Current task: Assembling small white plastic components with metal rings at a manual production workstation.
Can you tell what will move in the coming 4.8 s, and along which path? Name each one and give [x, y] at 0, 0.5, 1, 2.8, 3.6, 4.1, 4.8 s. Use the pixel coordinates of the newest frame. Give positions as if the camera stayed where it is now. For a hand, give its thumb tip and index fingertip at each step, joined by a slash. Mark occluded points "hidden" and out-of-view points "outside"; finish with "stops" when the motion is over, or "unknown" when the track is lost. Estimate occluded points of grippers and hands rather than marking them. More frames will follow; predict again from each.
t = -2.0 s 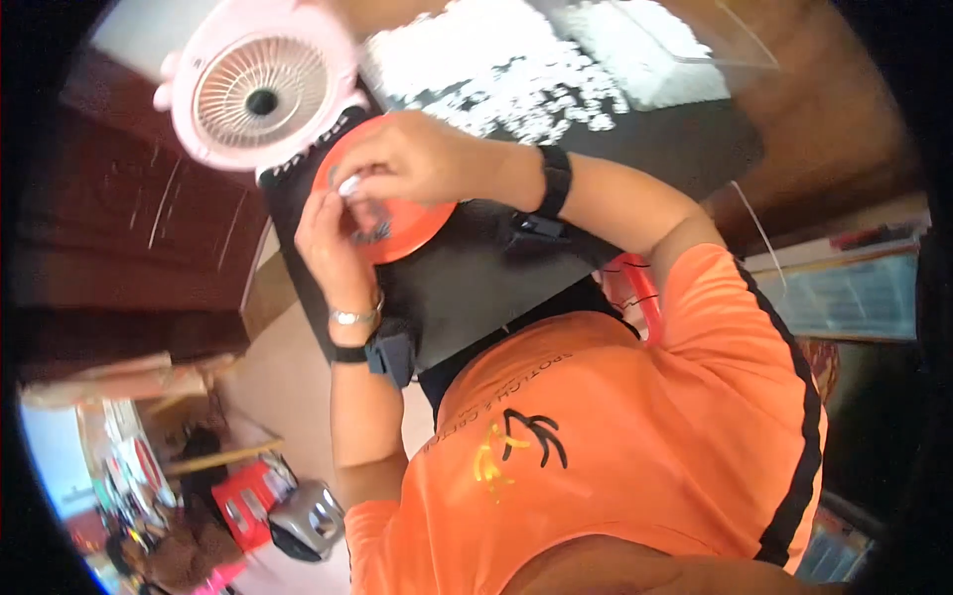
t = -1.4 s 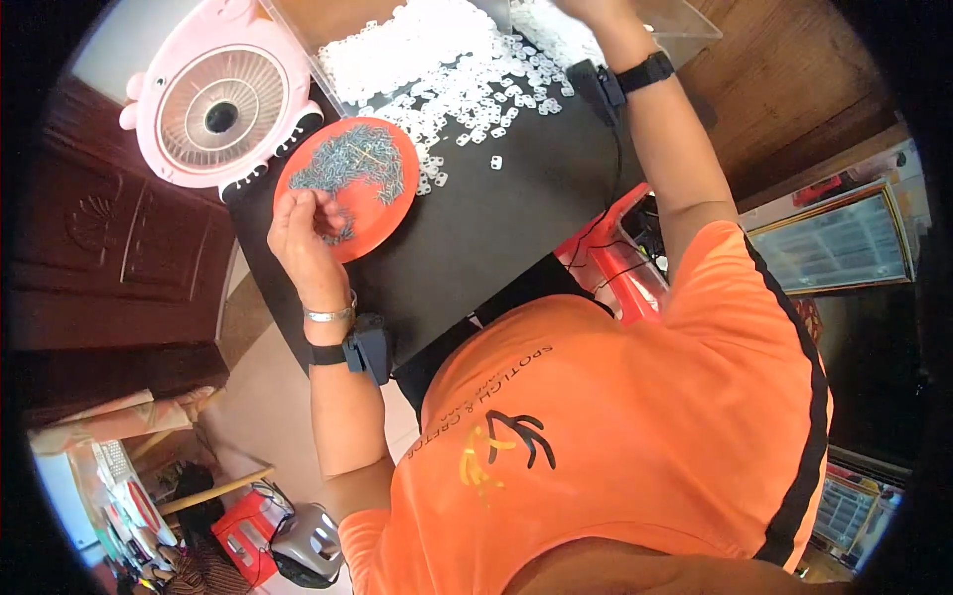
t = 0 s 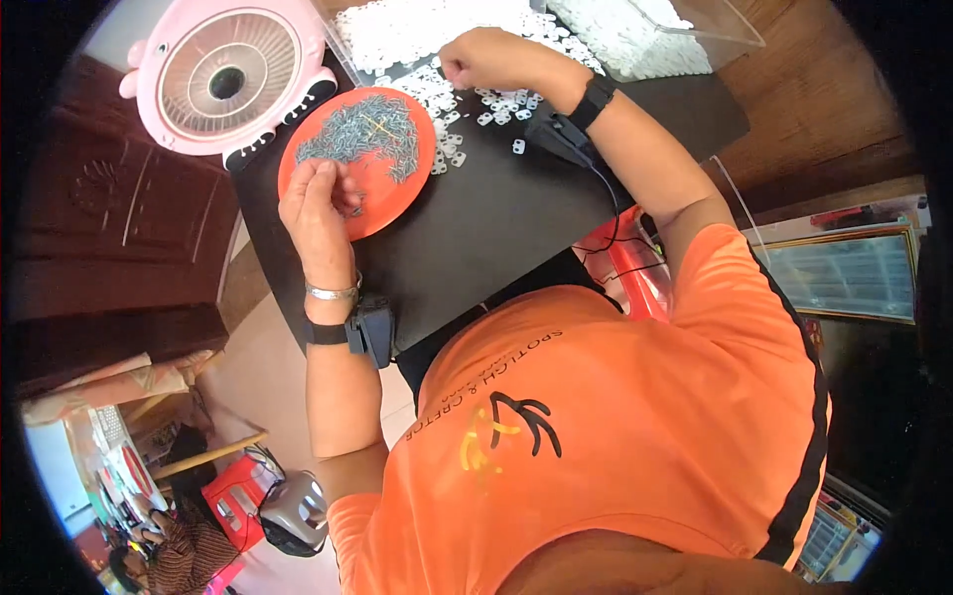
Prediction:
left hand: [326, 163]/[342, 173] [304, 162]/[338, 162] [296, 163]/[317, 159] [320, 163]/[330, 170] [325, 163]/[334, 172] stops
right hand: [456, 84]/[460, 78] [331, 151]/[323, 147] [327, 161]/[315, 157] [327, 131]/[326, 138] [321, 147]/[327, 154] [318, 148]/[332, 156] [317, 150]/[334, 159]

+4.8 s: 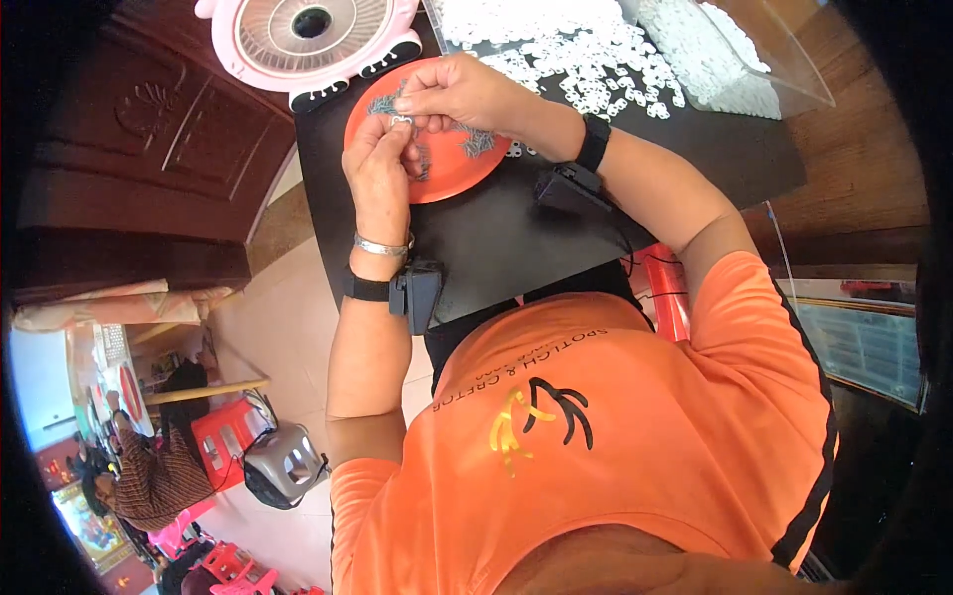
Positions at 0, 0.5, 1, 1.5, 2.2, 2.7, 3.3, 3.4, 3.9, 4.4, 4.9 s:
small white plastic piece: [401, 120] [401, 128] [397, 122] [404, 120] [417, 121] [406, 119] [404, 120] [407, 121] [415, 124] [422, 123] [424, 126]
left hand: [403, 123]/[412, 134] [403, 132]/[413, 147] [397, 127]/[405, 136] [404, 125]/[410, 134] [413, 124]/[426, 127] [401, 123]/[415, 127] [401, 124]/[412, 124] [404, 124]/[415, 125] [412, 126]/[422, 134] [419, 128]/[426, 144] [422, 129]/[428, 147]
right hand: [396, 106]/[411, 120] [401, 124]/[413, 126] [502, 29]/[500, 28] [533, 69]/[537, 61] [436, 105]/[415, 105] [440, 116]/[419, 113] [441, 123]/[427, 110] [442, 128]/[429, 114] [443, 108]/[432, 105] stops

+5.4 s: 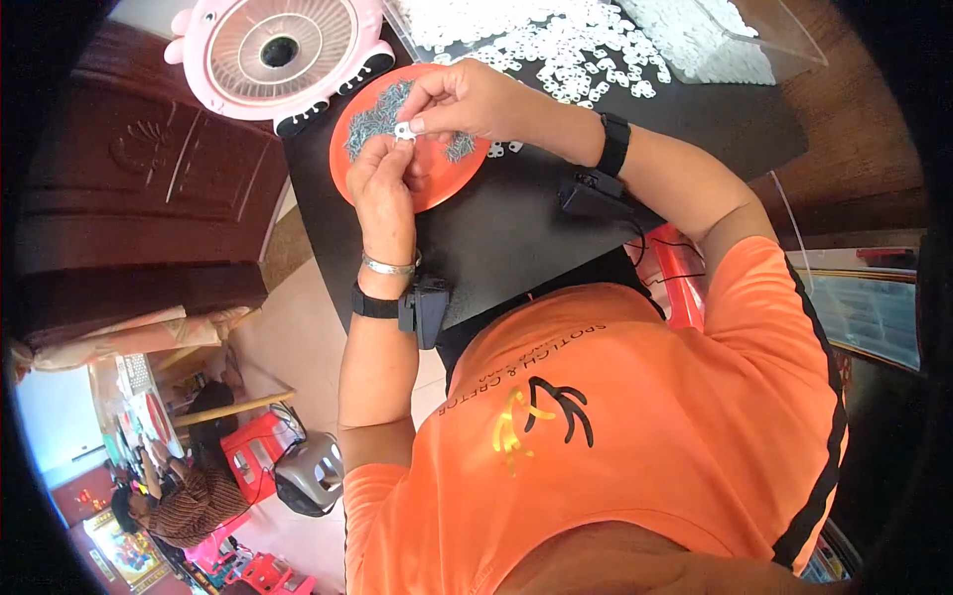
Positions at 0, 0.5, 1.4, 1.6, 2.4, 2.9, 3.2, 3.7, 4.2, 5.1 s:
small white plastic piece: [577, 137] [577, 137] [577, 137] [577, 137] [577, 137] [577, 137] [577, 137] [577, 137] [577, 138] [378, 130]
left hand: [401, 142]/[413, 157] [397, 138]/[412, 147] [389, 137]/[412, 143] [393, 139]/[414, 146] [391, 142]/[413, 149] [389, 135]/[411, 142] [389, 141]/[410, 149] [376, 133]/[397, 139] stops
right hand: [414, 126]/[406, 124] [417, 152]/[404, 128] [416, 153]/[400, 141] [414, 154]/[404, 144] [413, 152]/[406, 146] [413, 152]/[397, 136] [408, 145]/[402, 137] outside [588, 129]/[578, 118] [381, 125]/[379, 119]

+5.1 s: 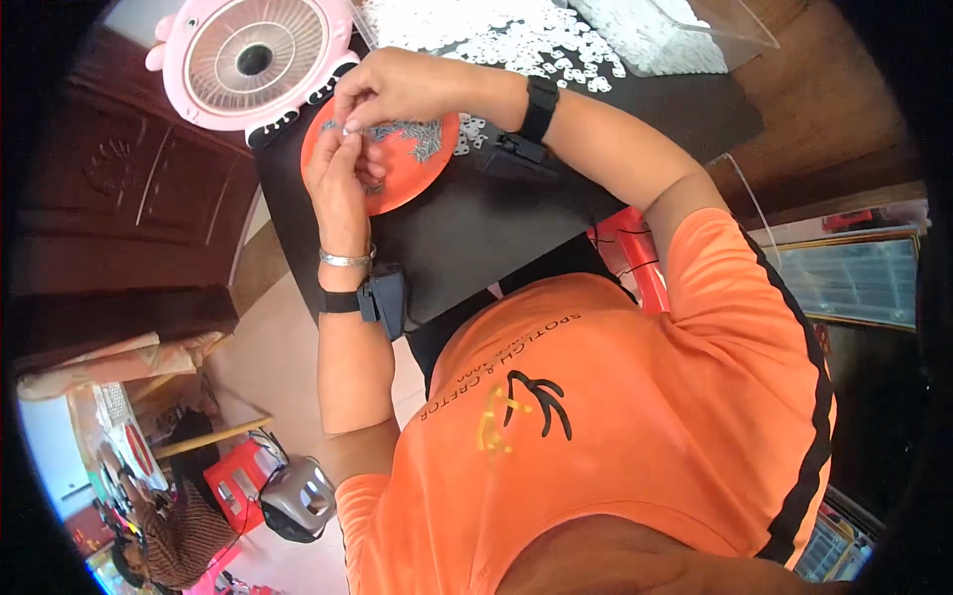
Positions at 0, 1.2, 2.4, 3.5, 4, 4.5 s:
small white plastic piece: [350, 131] [333, 140] [344, 140] [343, 139] [349, 138] [353, 138]
small white plastic piece: hidden hidden hidden hidden [382, 75] [357, 113]
left hand: [351, 134]/[370, 135] [333, 144]/[341, 147] [344, 143]/[355, 149] [340, 143]/[350, 151] [348, 143]/[357, 151] [352, 140]/[363, 149]
right hand: [353, 127]/[351, 121] [398, 137]/[398, 131] [342, 128]/[351, 133] [465, 47]/[461, 41] [386, 70]/[378, 72] [360, 108]/[352, 110]

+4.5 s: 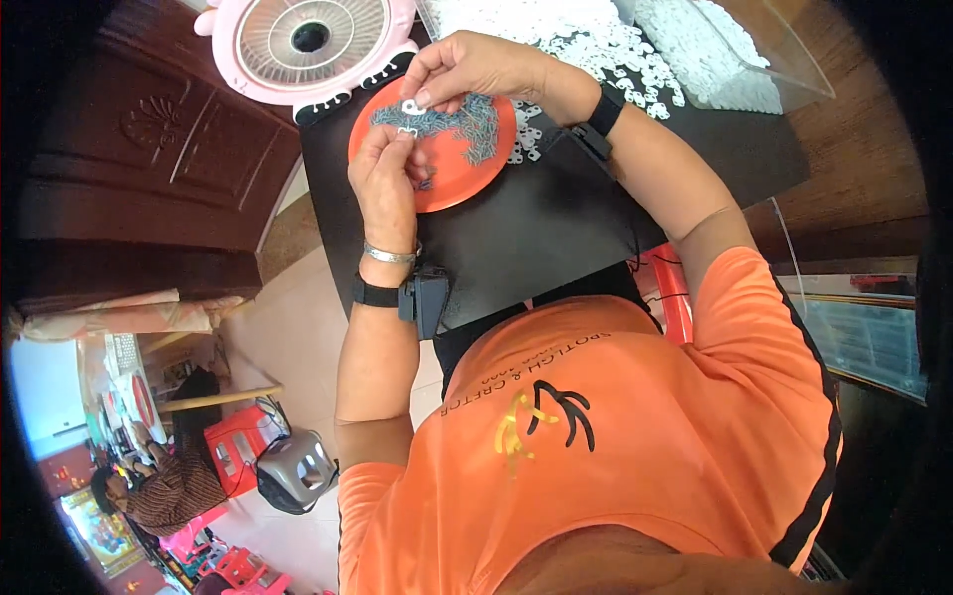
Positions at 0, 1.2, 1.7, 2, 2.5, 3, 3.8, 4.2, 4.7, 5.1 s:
small white plastic piece: [412, 107] [404, 125] [395, 125] [396, 127] [399, 133] [397, 133] hidden hidden hidden hidden
left hand: [404, 134]/[415, 145] [402, 135]/[414, 147] [390, 132]/[404, 141] [383, 130]/[407, 128] [380, 130]/[406, 134] [381, 132]/[404, 137] [391, 129]/[410, 137] [398, 133]/[415, 141] stops
right hand: [417, 102]/[407, 102] [411, 127]/[402, 121] [412, 142]/[391, 117] [410, 147]/[390, 127] [402, 150]/[387, 138] [399, 146]/[390, 136] outside [540, 71]/[540, 67] [542, 70]/[540, 69] [533, 71]/[522, 67]

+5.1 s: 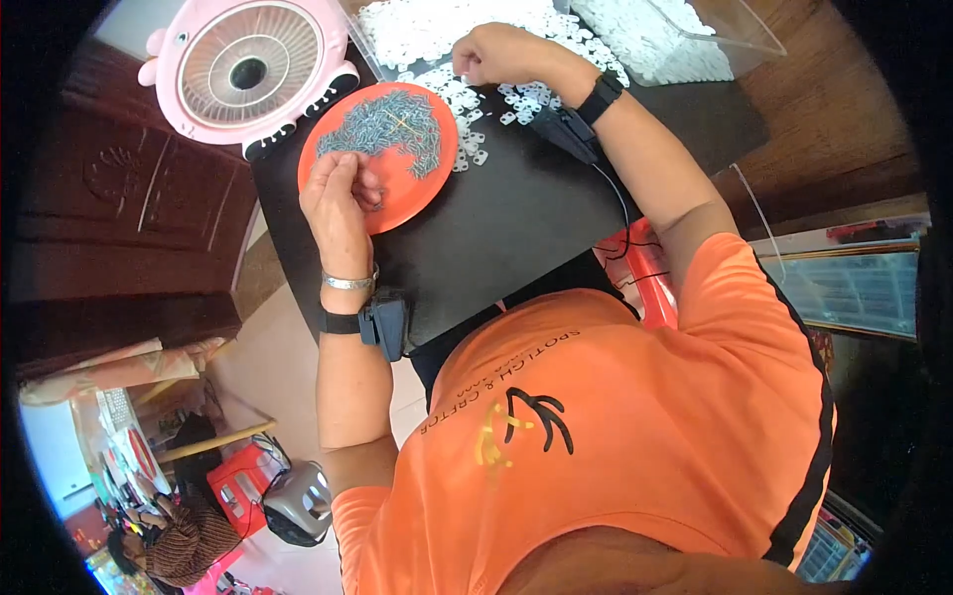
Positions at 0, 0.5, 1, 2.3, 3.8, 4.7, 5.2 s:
small white plastic piece: [465, 79] [369, 151] [325, 155] [305, 159] [315, 160] [348, 158] [355, 162]
left hand: [347, 156]/[366, 160] [369, 157]/[385, 164] [323, 162]/[338, 162] [305, 163]/[321, 164] [315, 164]/[329, 167] [348, 161]/[360, 175] [356, 165]/[368, 180]
right hand: [472, 74]/[460, 72] [382, 152]/[365, 147] [345, 151]/[328, 149] [381, 146]/[374, 147] [372, 143]/[381, 140] [358, 146]/[354, 141] [368, 152]/[366, 146]

